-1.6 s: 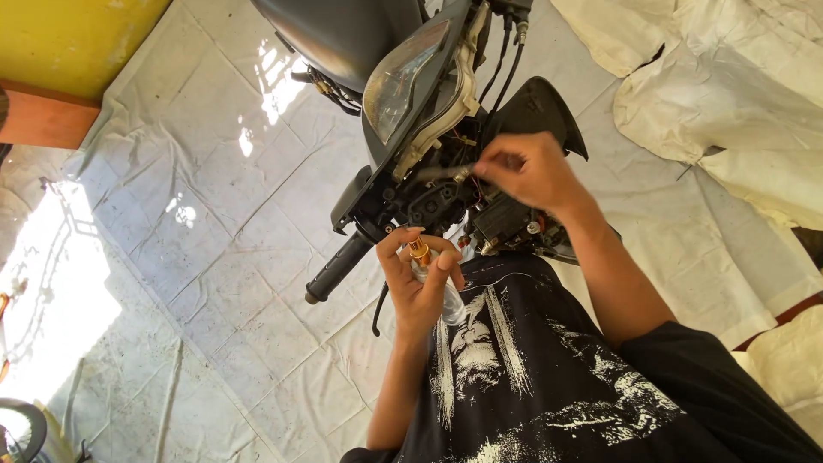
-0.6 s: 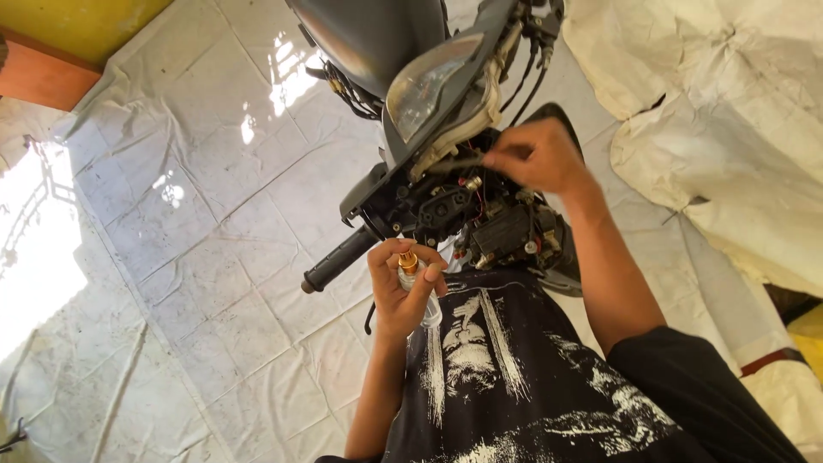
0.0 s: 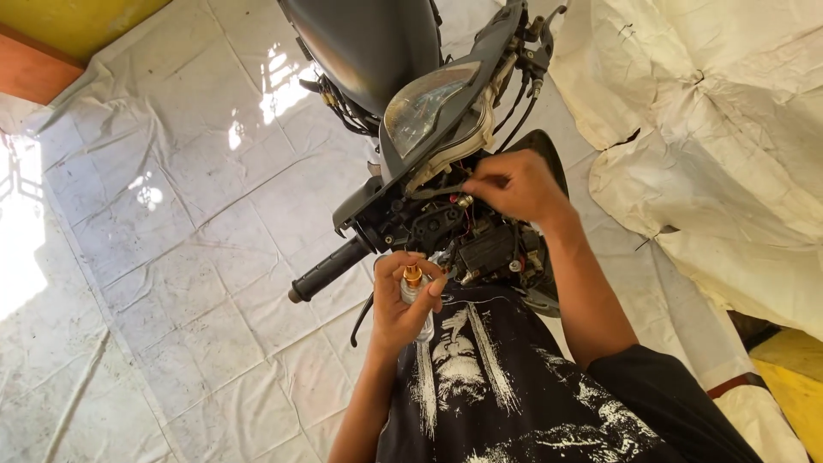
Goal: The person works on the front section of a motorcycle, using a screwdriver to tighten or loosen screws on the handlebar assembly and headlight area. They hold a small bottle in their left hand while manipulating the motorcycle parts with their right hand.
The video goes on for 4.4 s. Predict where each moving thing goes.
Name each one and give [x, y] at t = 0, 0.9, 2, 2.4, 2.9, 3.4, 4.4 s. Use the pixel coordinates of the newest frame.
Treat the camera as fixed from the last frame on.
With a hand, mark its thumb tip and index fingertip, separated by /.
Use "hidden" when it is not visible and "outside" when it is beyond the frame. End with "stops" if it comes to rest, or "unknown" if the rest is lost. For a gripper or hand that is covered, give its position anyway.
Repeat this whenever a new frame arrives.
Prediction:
small clear spray bottle with gold top: [415, 293] [425, 280] [441, 258] [432, 273] [419, 281] stops
thin gray brush-like tool: [440, 192] [465, 177] [467, 174] [461, 176] [450, 174] [476, 154] [459, 170]
left hand: [437, 283]/[415, 258] [441, 274]/[412, 234] [461, 252]/[444, 227] [456, 268]/[433, 240] [443, 274]/[418, 247] [455, 277]/[435, 251] [450, 282]/[430, 254]
right hand: [464, 188]/[478, 192] [488, 179]/[501, 185] [494, 185]/[487, 191] [481, 193]/[478, 196] [471, 161]/[470, 165] [499, 133]/[497, 139] [476, 158]/[502, 155]

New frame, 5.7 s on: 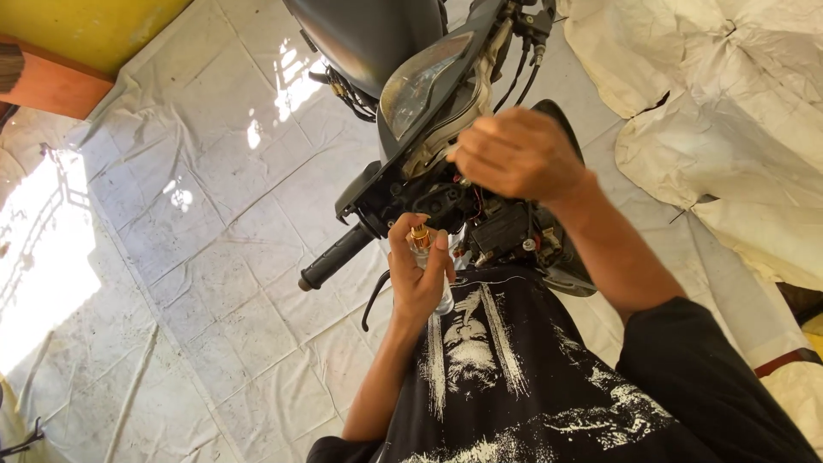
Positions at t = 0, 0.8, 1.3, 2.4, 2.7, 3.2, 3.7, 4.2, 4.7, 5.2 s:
small clear spray bottle with gold top: [426, 258] [429, 256] [441, 260] [436, 259] [442, 264] [450, 251] [441, 255] [457, 256] [450, 256] [440, 248]
thin gray brush-like tool: [437, 165] [439, 154] [452, 134] [465, 143] [455, 156] [493, 123] [460, 155] [474, 146] stops
left hand: [440, 238]/[426, 217] [442, 237]/[426, 215] [469, 253]/[444, 220] [470, 260]/[439, 230] [469, 259]/[441, 227] [483, 257]/[448, 210] [470, 254]/[439, 219] [490, 258]/[468, 223] [482, 256]/[456, 224] [471, 249]/[446, 217]
right hand: [454, 134]/[466, 146] [456, 129]/[461, 143] [463, 101]/[470, 102] [475, 130]/[491, 129] [468, 145]/[483, 142] [514, 109]/[536, 106] [480, 139]/[492, 139] [494, 133]/[507, 133] [490, 139]/[502, 137] [486, 139]/[497, 139]

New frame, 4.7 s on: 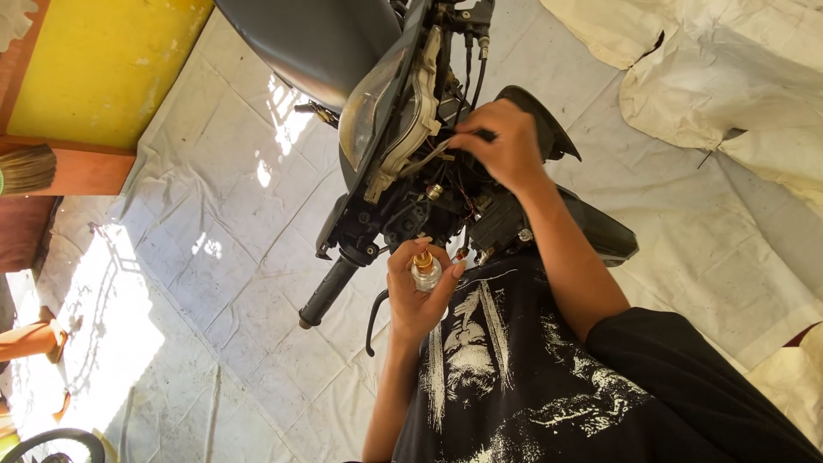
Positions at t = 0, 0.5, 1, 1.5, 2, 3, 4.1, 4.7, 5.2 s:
small clear spray bottle with gold top: [426, 273] [416, 266] [424, 261] [423, 263] [417, 263] [419, 272] [425, 274] [426, 278] [428, 292]
thin gray brush-like tool: [432, 154] [430, 156] [424, 152] [425, 155] [438, 132] [418, 172] [439, 150] [426, 158] [457, 132]
left hand: [460, 264]/[424, 241] [449, 258]/[414, 235] [453, 252]/[421, 231] [449, 249]/[417, 225] [438, 244]/[408, 228] [444, 261]/[408, 239] [443, 255]/[415, 239] [440, 257]/[421, 246] [462, 283]/[433, 264]
right hand: [446, 139]/[459, 132] [442, 141]/[454, 136] [440, 137]/[453, 132] [442, 134]/[456, 131] [446, 125]/[462, 121] [431, 166]/[447, 159] [462, 146]/[463, 154] [450, 163]/[454, 180] [482, 142]/[475, 163]

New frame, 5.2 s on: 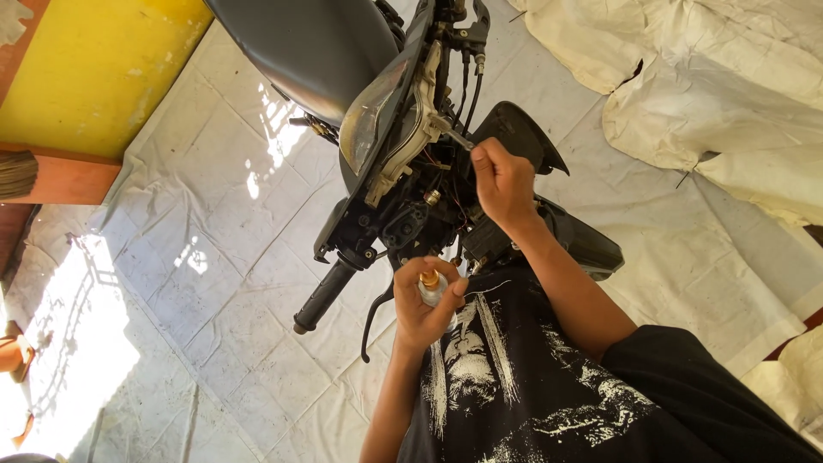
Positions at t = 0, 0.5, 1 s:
thin gray brush-like tool: [457, 138] [446, 149] [447, 155]
right hand: [481, 146]/[474, 168] [465, 168]/[459, 189] [455, 175]/[445, 201]

